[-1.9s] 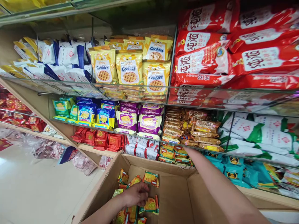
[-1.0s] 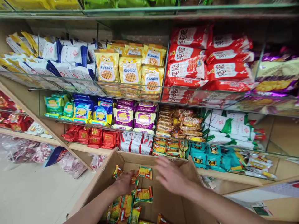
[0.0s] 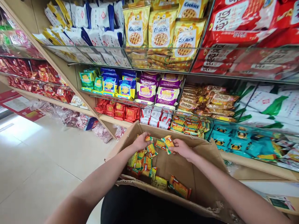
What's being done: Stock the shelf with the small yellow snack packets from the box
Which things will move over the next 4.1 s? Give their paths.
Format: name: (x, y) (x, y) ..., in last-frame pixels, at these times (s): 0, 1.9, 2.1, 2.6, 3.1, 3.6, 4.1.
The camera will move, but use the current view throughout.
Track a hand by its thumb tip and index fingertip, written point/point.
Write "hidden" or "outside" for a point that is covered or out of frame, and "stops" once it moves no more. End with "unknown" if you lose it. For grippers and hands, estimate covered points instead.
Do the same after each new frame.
small yellow snack packet with green ends: (160, 145) (160, 145) (160, 145) (160, 145) (160, 145) (163, 143) (165, 141)
small yellow snack packet with green ends: (149, 139) (149, 143) (149, 143) (149, 143) (153, 141) (153, 144) (150, 138)
left hand: (153, 143)/(151, 136) (163, 160)/(161, 157) (163, 158)/(160, 157) (161, 154)/(158, 154) (152, 147)/(152, 139) (151, 151)/(152, 140) (155, 143)/(151, 139)

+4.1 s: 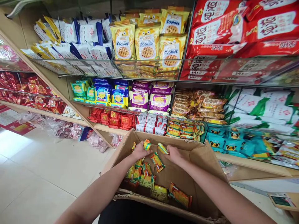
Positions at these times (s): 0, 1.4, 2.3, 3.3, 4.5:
small yellow snack packet with green ends: (163, 148) (185, 131) (188, 131) (185, 132) hidden
small yellow snack packet with green ends: (147, 145) (153, 150) (154, 153) (154, 155) (153, 155)
left hand: (153, 151)/(148, 147) (160, 156)/(155, 152) (161, 162)/(156, 156) stops
right hand: (166, 157)/(167, 153) (193, 129)/(191, 126) (196, 132)/(195, 130) (190, 133)/(189, 132) (187, 136)/(181, 130)

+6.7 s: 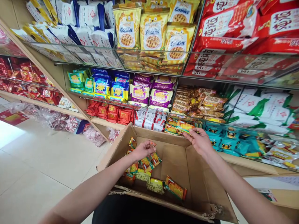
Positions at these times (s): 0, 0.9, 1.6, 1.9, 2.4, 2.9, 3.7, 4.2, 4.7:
small yellow snack packet with green ends: (155, 159) (155, 159) (155, 159) (154, 159) (161, 146) (175, 128) hidden hidden hidden
left hand: (158, 149)/(156, 147) (157, 161)/(154, 158) (151, 160)/(155, 149) (153, 160)/(154, 151) (158, 144)/(157, 144) (157, 144)/(157, 142) (158, 152)/(155, 150) (156, 160)/(154, 157) (155, 160)/(153, 157)
right hand: (188, 128)/(194, 130) (172, 117)/(172, 118) unknown

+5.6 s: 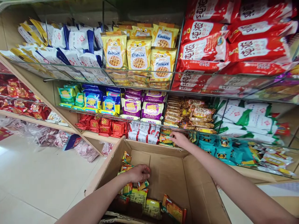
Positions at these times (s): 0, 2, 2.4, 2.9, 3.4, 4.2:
orange-yellow snack packet: (174, 208) (174, 208) (176, 218) (163, 185) (158, 176) (155, 169)
left hand: (152, 178)/(150, 174) (139, 164)/(139, 157) (145, 187)/(147, 177) (157, 172)/(157, 162) (158, 169)/(159, 163) (159, 169)/(158, 163)
right hand: (170, 138)/(170, 137) (163, 145)/(162, 143) (170, 223)/(159, 193) (164, 173)/(167, 174) (163, 160)/(163, 161) (158, 172)/(157, 164)

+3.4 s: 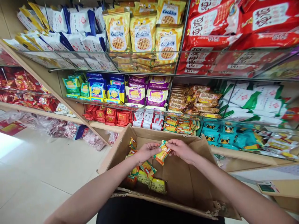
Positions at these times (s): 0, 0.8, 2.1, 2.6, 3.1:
left hand: (161, 151)/(162, 147) (163, 150)/(161, 147) (159, 164)/(157, 161) stops
right hand: (166, 143)/(166, 145) (161, 154)/(161, 148) unknown

